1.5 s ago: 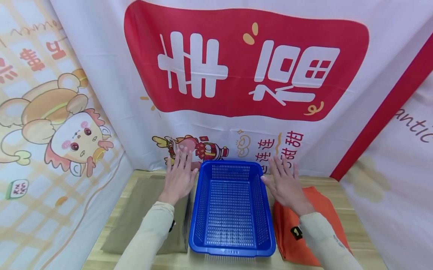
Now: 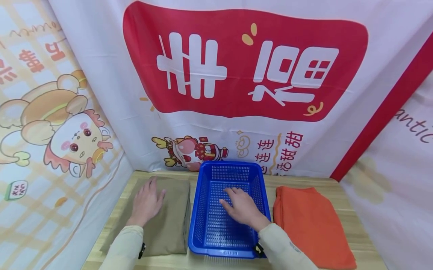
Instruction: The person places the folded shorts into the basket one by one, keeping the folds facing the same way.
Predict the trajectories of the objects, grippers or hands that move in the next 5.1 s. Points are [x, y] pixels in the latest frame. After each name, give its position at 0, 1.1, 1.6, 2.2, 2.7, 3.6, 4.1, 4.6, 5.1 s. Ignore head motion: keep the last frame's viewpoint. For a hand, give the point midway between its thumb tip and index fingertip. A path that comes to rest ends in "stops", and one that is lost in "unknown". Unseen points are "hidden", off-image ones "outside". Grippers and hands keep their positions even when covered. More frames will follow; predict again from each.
folded khaki shorts: [153, 214] [153, 214] [154, 216] [153, 222] [151, 226] [149, 227] stops
left hand: [157, 183] [136, 213] [134, 218] [131, 226] [128, 232] [127, 233] [127, 233] [126, 231] [132, 228]
right hand: [218, 195] [192, 199] [177, 196] [169, 198] [168, 205] [170, 212] [171, 213] [163, 215] [161, 213]

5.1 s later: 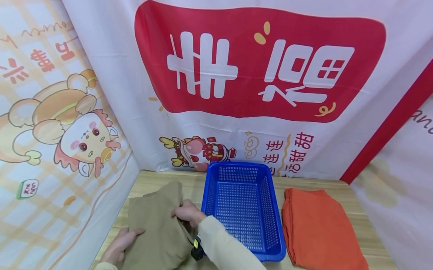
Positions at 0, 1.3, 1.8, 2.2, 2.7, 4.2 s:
folded khaki shorts: [157, 227] [181, 206] [207, 200] [225, 198] [238, 200] [241, 210]
left hand: [141, 228] [161, 198] [185, 188] [202, 185] [213, 188] [218, 199]
right hand: [170, 214] [196, 190] [223, 186] [243, 184] [255, 183] [258, 197]

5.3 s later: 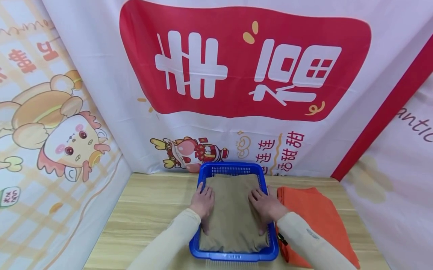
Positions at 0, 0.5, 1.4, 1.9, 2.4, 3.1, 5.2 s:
left hand: [209, 211] [208, 210] [230, 200] [259, 198] [279, 199] [287, 200] [288, 223]
right hand: [249, 213] [248, 215] [263, 193] [301, 201] [324, 212] [328, 227] [324, 227]

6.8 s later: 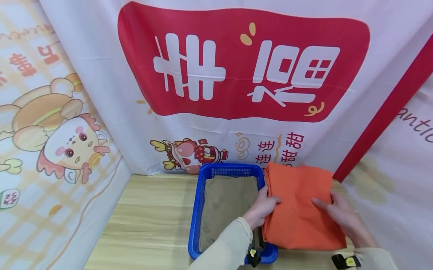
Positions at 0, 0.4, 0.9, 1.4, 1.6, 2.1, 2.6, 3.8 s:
folded orange shorts: [300, 207] [277, 199] [250, 198] [236, 201] [234, 203] [232, 210] [231, 213] hidden
left hand: [277, 192] [254, 186] [227, 184] [214, 188] [212, 191] [210, 198] [207, 204] unknown
right hand: [310, 193] [286, 188] [261, 185] [250, 187] [249, 191] [247, 198] [244, 202] unknown

